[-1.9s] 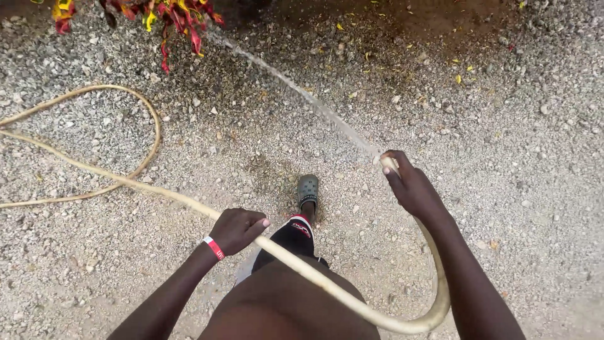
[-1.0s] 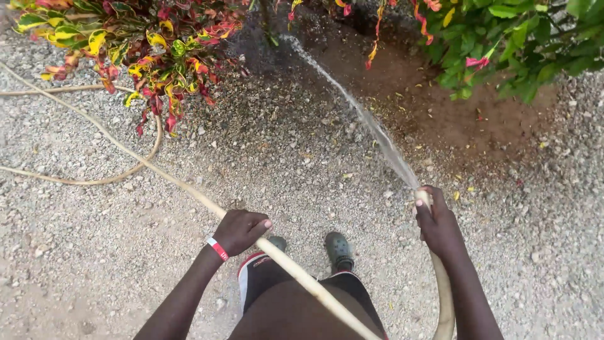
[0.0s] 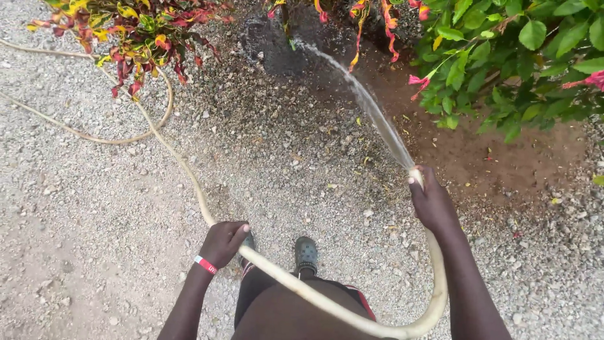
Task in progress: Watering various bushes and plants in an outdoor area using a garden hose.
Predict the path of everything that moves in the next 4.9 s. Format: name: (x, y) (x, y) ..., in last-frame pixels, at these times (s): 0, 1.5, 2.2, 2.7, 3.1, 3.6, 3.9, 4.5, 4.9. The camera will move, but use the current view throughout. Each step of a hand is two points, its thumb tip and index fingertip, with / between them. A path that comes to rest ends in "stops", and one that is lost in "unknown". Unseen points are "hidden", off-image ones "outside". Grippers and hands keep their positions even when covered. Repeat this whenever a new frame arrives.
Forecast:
beige garden hose: (304, 291) (286, 292) (282, 295) (284, 296) (286, 297) (289, 297) (287, 299) (286, 296) (281, 297)
left hand: (246, 226)/(252, 234) (221, 230)/(225, 242) (218, 233)/(219, 248) (220, 234)/(219, 251) (225, 231)/(222, 249) (229, 228)/(226, 244) (225, 227)/(223, 245) (223, 231)/(222, 247) (218, 236)/(220, 252)
right hand: (411, 183)/(411, 172) (389, 162)/(389, 148) (376, 165)/(377, 151) (382, 167)/(383, 154) (388, 177)/(389, 164) (387, 187)/(394, 171) (393, 178)/(403, 157) (378, 163)/(384, 144) (316, 169)/(309, 145)

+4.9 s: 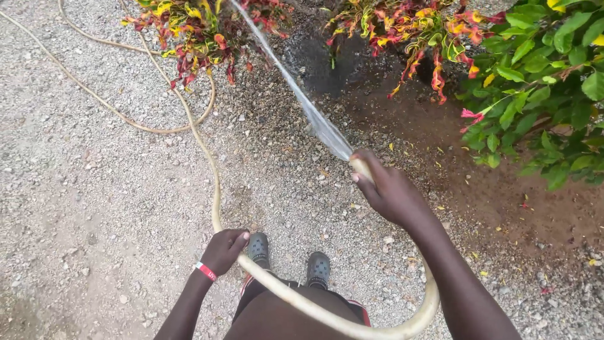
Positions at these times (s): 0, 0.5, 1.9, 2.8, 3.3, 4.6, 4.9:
beige garden hose: (302, 303) (298, 302) (306, 294) (308, 305) (320, 314) outside outside
left hand: (247, 234)/(245, 249) (245, 235)/(246, 248) (258, 224)/(251, 243) (260, 231)/(255, 250) (267, 239)/(261, 256) (286, 331)/outside outside
right hand: (358, 183)/(354, 160) (371, 173)/(367, 151) (474, 181)/(489, 168) (423, 199)/(430, 183) (421, 213)/(427, 195) outside outside

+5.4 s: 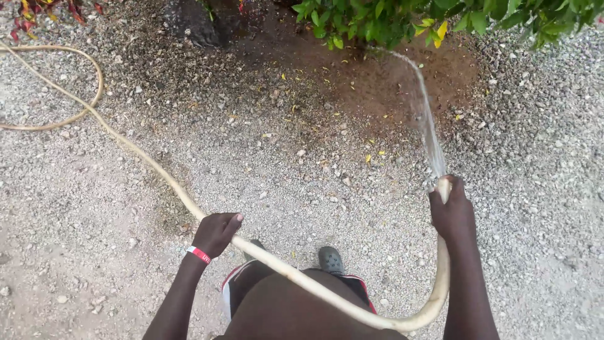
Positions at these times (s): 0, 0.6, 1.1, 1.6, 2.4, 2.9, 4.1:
beige garden hose: (304, 281) (396, 292) (421, 298) (413, 298) (397, 296) (402, 302) (363, 284)
left hand: (241, 215)/(233, 235) (313, 232)/(306, 251) (319, 235)/(314, 255) (314, 236)/(310, 255) (312, 230)/(309, 249) (314, 233)/(309, 253) (309, 237)/(301, 254)
right hand: (431, 191)/(441, 180) (541, 172)/(547, 160) (569, 144)/(573, 130) (549, 146)/(556, 129) outside outside outside

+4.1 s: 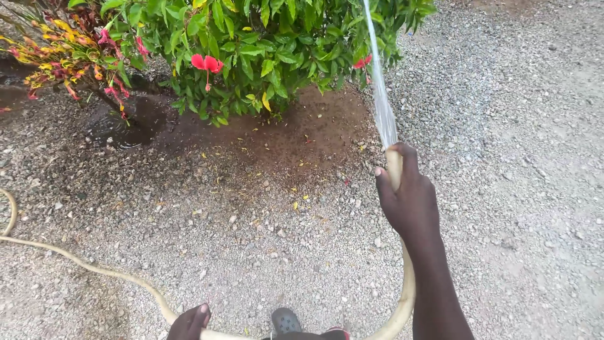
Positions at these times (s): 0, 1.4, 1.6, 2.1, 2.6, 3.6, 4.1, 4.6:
beige garden hose: (222, 337) (219, 335) (214, 337) (223, 336) (215, 336) outside outside outside
left hand: (203, 303)/(201, 326) (200, 301)/(201, 326) (198, 304)/(204, 328) (199, 304)/(201, 327) (198, 303)/(200, 326) (187, 318)/(194, 339) (189, 318)/(195, 339) (190, 320)/outside
right hand: (382, 170)/(391, 154) (376, 171)/(392, 154) (360, 169)/(372, 154) (411, 161)/(417, 149) (377, 162)/(391, 145) (299, 169)/(308, 148) (293, 175)/(298, 152) (301, 176)/(308, 155)

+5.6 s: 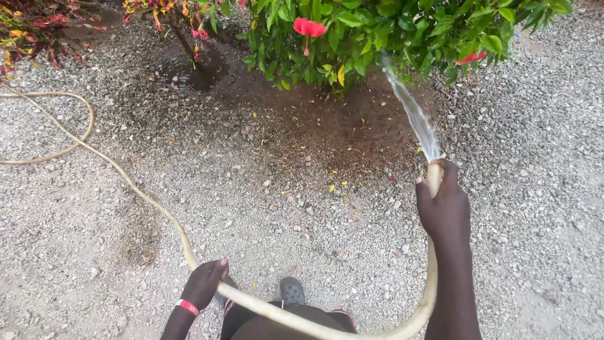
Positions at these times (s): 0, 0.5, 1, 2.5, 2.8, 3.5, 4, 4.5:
beige garden hose: (288, 319) (289, 320) (289, 318) (288, 325) (287, 326) (273, 323) (217, 308) (138, 316)
left hand: (224, 259)/(225, 282) (222, 258)/(222, 281) (221, 258)/(219, 281) (221, 261)/(220, 284) (220, 262)/(219, 285) (210, 260)/(209, 284) (173, 251)/(174, 274) (132, 247)/(126, 269)
right hand: (421, 179)/(435, 168) (419, 178)/(431, 166) (415, 179)/(427, 166) (401, 190)/(408, 178) (398, 188)/(407, 176) (385, 180)/(394, 167) (338, 174)/(354, 160) (270, 188)/(293, 174)

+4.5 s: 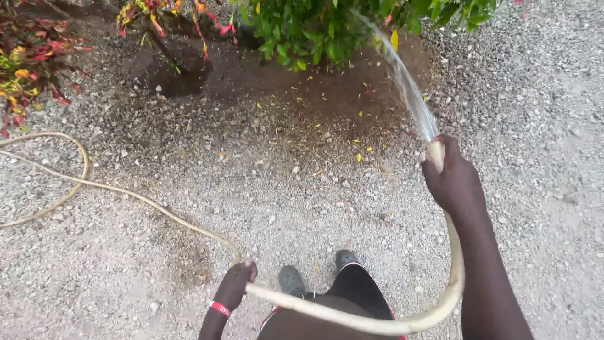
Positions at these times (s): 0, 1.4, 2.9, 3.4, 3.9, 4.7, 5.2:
beige garden hose: (319, 312) (294, 304) (290, 293) (293, 295) stops
left hand: (249, 259)/(251, 281) (233, 249)/(237, 271) (232, 240)/(236, 263) (234, 242)/(237, 264) stops
right hand: (426, 157)/(436, 140) (386, 171)/(398, 154) (386, 153)/(398, 137) (393, 158)/(404, 143) stops

